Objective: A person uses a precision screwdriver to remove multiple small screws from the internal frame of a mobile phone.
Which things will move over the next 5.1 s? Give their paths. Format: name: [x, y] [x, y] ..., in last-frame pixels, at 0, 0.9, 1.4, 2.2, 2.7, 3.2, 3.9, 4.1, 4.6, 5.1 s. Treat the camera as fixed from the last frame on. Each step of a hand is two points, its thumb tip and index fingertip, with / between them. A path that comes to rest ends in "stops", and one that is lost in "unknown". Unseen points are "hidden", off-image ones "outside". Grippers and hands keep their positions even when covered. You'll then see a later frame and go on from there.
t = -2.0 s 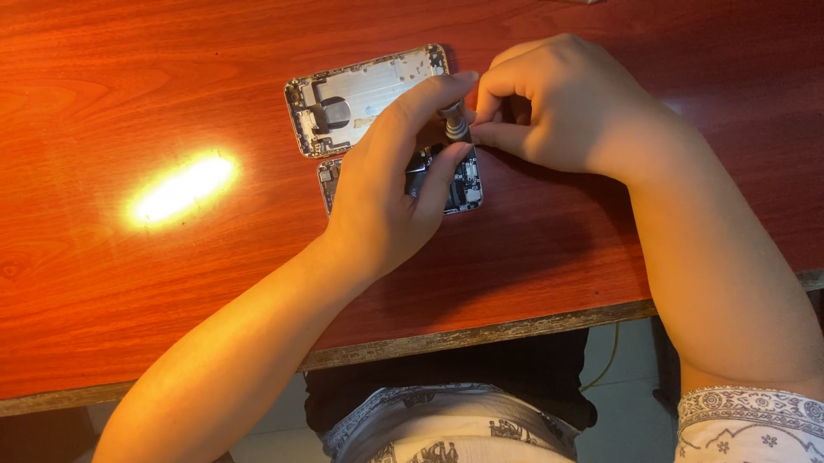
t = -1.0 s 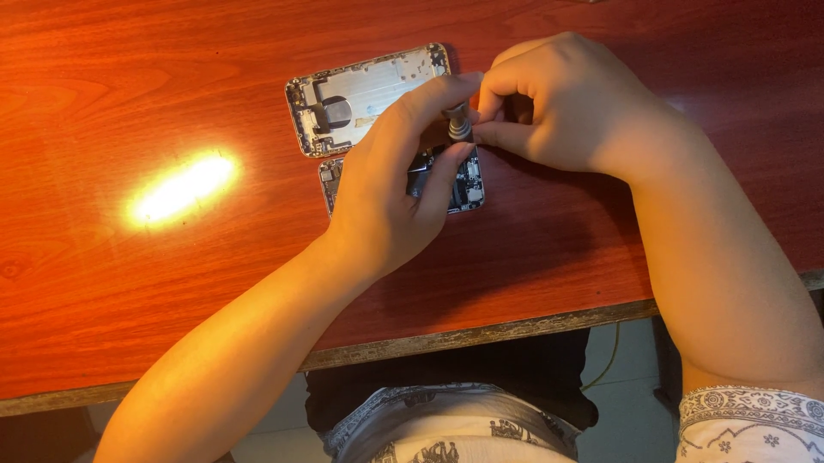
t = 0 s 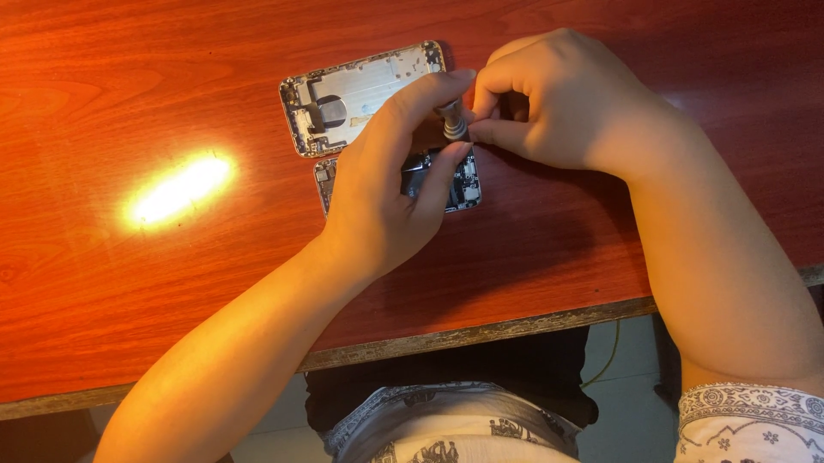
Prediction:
silver precision screwdriver: [455, 129] [418, 103] [319, 45] [375, 64] [380, 71] [392, 108] [429, 97] [415, 105] [402, 107] [343, 125]
left hand: [458, 143]/[459, 79] [432, 125]/[397, 53] [334, 61]/outside [390, 84]/[339, 11] [401, 91]/[338, 25] [398, 128]/[385, 58] [434, 117]/[424, 63] [420, 122]/[399, 62] [407, 129]/[398, 66] [360, 142]/[316, 69]
right hand: [475, 132]/[486, 129] [449, 157]/[464, 149] [463, 113]/[479, 105] [447, 108]/[460, 101] [440, 122]/[450, 120] [488, 32]/[501, 36] [477, 76]/[497, 74] [473, 90]/[478, 92] [472, 149]/[479, 144] [469, 154]/[480, 152]

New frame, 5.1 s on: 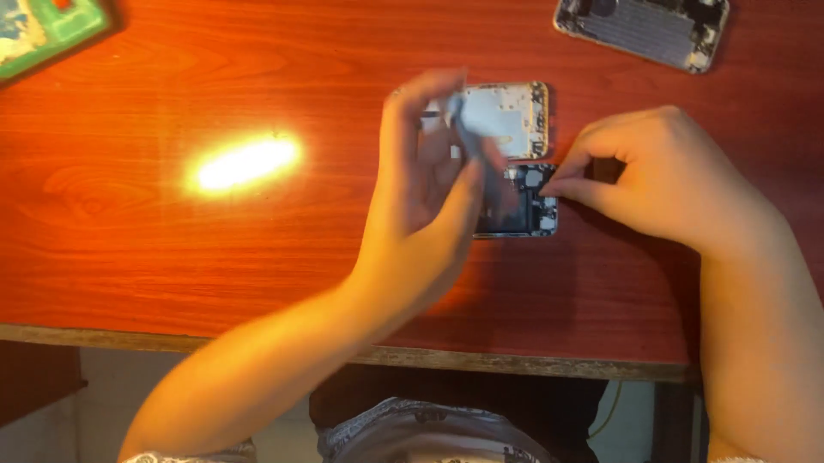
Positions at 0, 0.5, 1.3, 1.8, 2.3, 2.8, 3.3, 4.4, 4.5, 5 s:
silver precision screwdriver: [469, 144] [233, 279] [219, 244] [253, 332] [220, 340] [310, 332] [398, 323] [449, 108] [456, 110] [477, 82]
left hand: [478, 163]/[461, 91] [257, 255]/[240, 282] [248, 218]/[207, 218] [252, 285]/[257, 307] [233, 302]/[242, 298] unknown
right hand: [549, 193]/[560, 193] [550, 191]/[557, 193] [547, 192]/[560, 192] [553, 184]/[560, 186] [552, 188]/[558, 189] [565, 136]/[560, 143] [488, 133]/[506, 138] [545, 80]/[572, 93] [536, 93]/[563, 104] [517, 130]/[525, 123]

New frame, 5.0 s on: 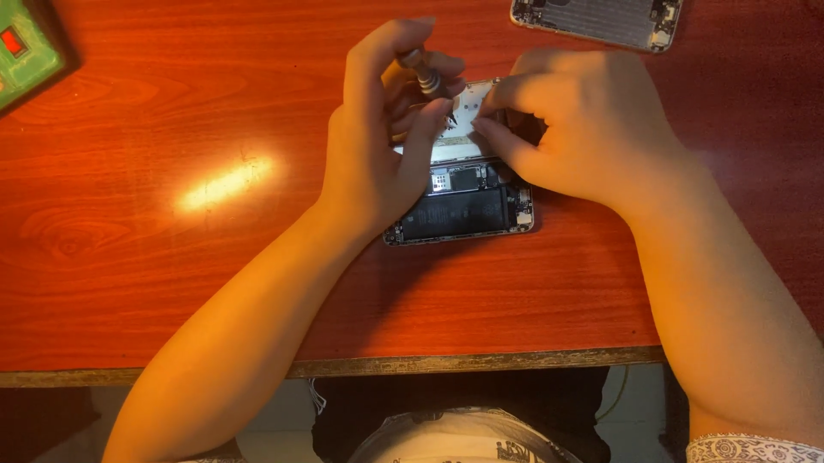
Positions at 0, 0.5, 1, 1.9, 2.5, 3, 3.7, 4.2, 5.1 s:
silver precision screwdriver: [429, 81] [420, 76] [411, 70] [423, 78] [416, 75] [431, 95] [527, 127] [531, 133] [556, 160]
left hand: [437, 103]/[420, 35] [434, 95]/[410, 26] [429, 95]/[391, 18] [434, 102]/[409, 28] [428, 98]/[400, 19] [447, 117]/[410, 32] [540, 154]/[544, 78] [544, 155]/[552, 81] [545, 174]/[581, 159]
right hand: [481, 123]/[489, 115] [478, 136]/[484, 118] [448, 136]/[462, 122] [447, 125]/[461, 123] [444, 128]/[460, 127] [505, 98]/[518, 91] [530, 162]/[561, 160] [528, 163]/[568, 159] [551, 162]/[576, 164]

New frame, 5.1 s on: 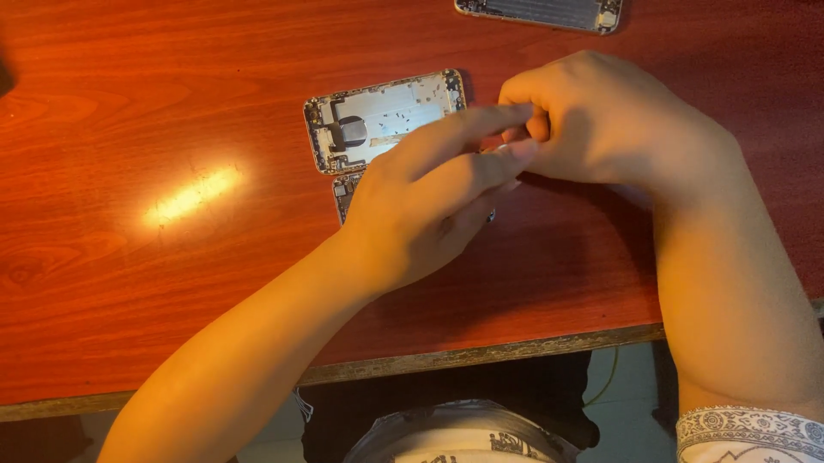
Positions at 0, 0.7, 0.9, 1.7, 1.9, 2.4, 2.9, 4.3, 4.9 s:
silver precision screwdriver: [503, 154] [519, 174] [522, 177] [511, 174] [488, 191] [494, 196] [487, 203] [343, 44] [357, 50]
left hand: [496, 169]/[525, 152] [473, 171]/[531, 158] [491, 169]/[538, 162] [500, 156]/[526, 164] [535, 178]/[533, 177] [540, 193]/[528, 190] [539, 201]/[530, 197] [357, 63]/[325, 36] [369, 70]/[329, 8]
right hand: [508, 156]/[533, 156] [524, 165]/[527, 156] [526, 165]/[522, 155] [515, 163]/[522, 154] [514, 167]/[530, 159] [512, 158]/[532, 152] [512, 159]/[523, 152] [489, 160]/[520, 143] [486, 151]/[514, 134]

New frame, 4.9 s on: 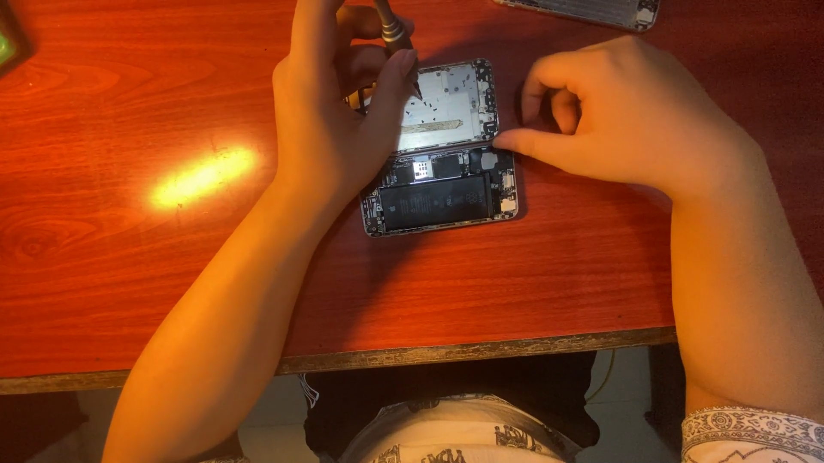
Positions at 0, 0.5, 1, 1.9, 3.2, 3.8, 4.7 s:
silver precision screwdriver: [393, 33] [425, 62] [475, 106] [502, 142] [469, 117] [481, 129] [503, 163]
left hand: [401, 55]/outside [432, 85]/[414, 9] [476, 125]/[484, 62] [501, 165]/[520, 101] [483, 137]/[475, 71] [489, 144]/[498, 86] [519, 146]/[516, 160]
right hand: [511, 145]/[540, 130] [478, 146]/[477, 113] [473, 147]/[493, 136] [521, 137]/[540, 126] [507, 144]/[542, 124] [507, 146]/[541, 126] [521, 145]/[543, 129]

